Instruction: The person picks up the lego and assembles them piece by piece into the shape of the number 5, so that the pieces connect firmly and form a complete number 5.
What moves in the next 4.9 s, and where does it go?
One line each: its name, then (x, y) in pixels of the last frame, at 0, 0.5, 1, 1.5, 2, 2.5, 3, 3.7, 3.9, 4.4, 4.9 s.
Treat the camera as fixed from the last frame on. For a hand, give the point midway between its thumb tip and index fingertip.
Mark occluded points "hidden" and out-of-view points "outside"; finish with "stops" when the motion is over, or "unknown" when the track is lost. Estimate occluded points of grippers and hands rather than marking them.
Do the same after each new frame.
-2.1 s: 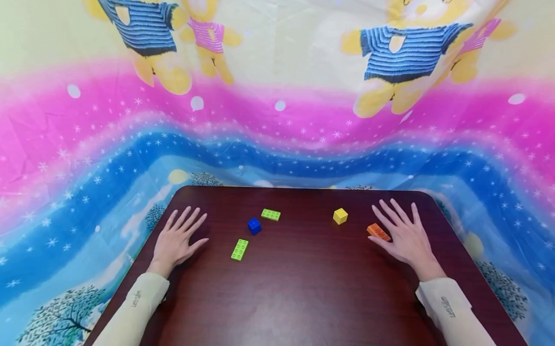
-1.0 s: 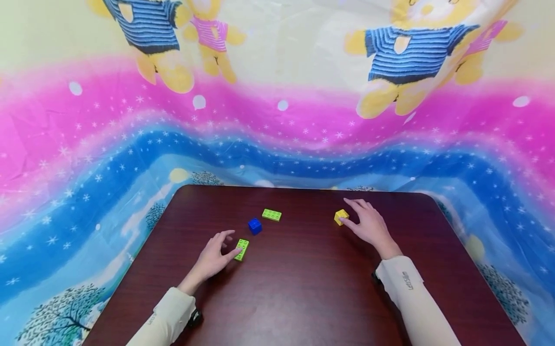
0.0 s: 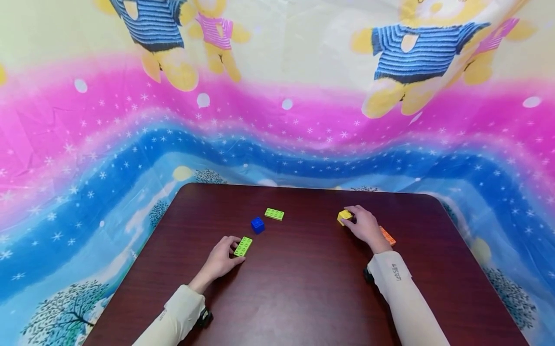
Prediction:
flat lime green lego plate: (244, 247) (245, 247) (249, 246) (267, 248) (284, 249) (295, 257) (297, 262) stops
yellow square lego brick: (344, 217) (345, 218) (345, 218) (345, 218) (345, 218) (345, 218) (345, 218) (345, 218) (345, 218) (336, 220) (321, 235)
left hand: (244, 252) (245, 252) (248, 252) (266, 251) (283, 252) (293, 258) (295, 262) stops
right hand: (347, 214) (346, 215) (347, 215) (347, 215) (348, 215) (348, 215) (348, 215) (347, 215) (347, 215) (338, 218) (322, 234)

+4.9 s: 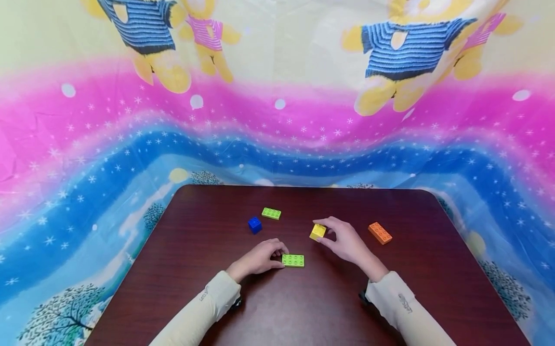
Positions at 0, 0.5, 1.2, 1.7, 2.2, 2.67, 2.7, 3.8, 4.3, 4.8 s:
yellow square lego brick: (317, 233) (307, 245) (301, 253) stops
right hand: (318, 232) (307, 245) (300, 254) (299, 257) stops

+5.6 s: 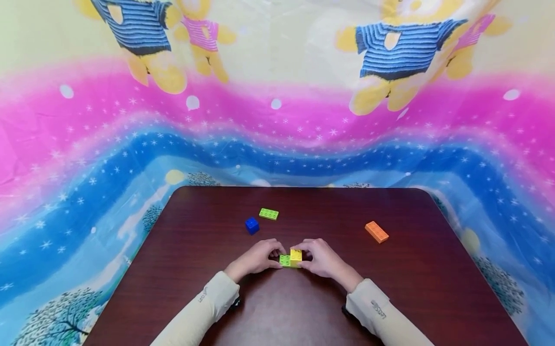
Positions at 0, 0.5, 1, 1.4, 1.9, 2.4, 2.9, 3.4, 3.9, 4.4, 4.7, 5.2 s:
orange long lego brick: (376, 232) (376, 232) (376, 232) (376, 232) (376, 232) (376, 232) (376, 232) (376, 231) (376, 231) (376, 232) (373, 230) (362, 227)
right hand: (296, 259) (296, 258) (296, 259) (296, 259) (306, 252) (340, 233) (374, 224) (383, 228) (382, 233) (382, 234) (380, 233) (369, 229)

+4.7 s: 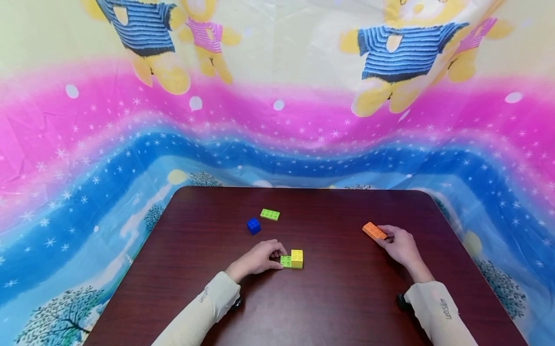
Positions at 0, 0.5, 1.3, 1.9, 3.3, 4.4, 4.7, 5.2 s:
orange long lego brick: (374, 232) (363, 229) (327, 231) (304, 240) (292, 250) stops
right hand: (381, 234) (370, 231) (334, 234) (310, 244) (297, 254) stops

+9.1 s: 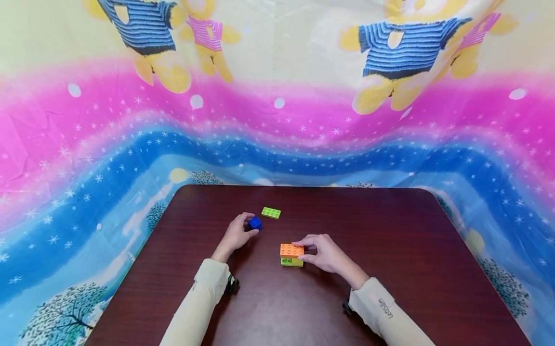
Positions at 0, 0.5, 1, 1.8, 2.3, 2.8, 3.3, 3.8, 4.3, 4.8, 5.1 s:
blue square lego brick: (255, 223) (255, 224) (255, 224) (262, 221) (270, 226) (277, 232) (280, 240) (283, 243) stops
left hand: (258, 224) (257, 225) (258, 224) (264, 220) (273, 225) (281, 232) (286, 240) (289, 243) stops

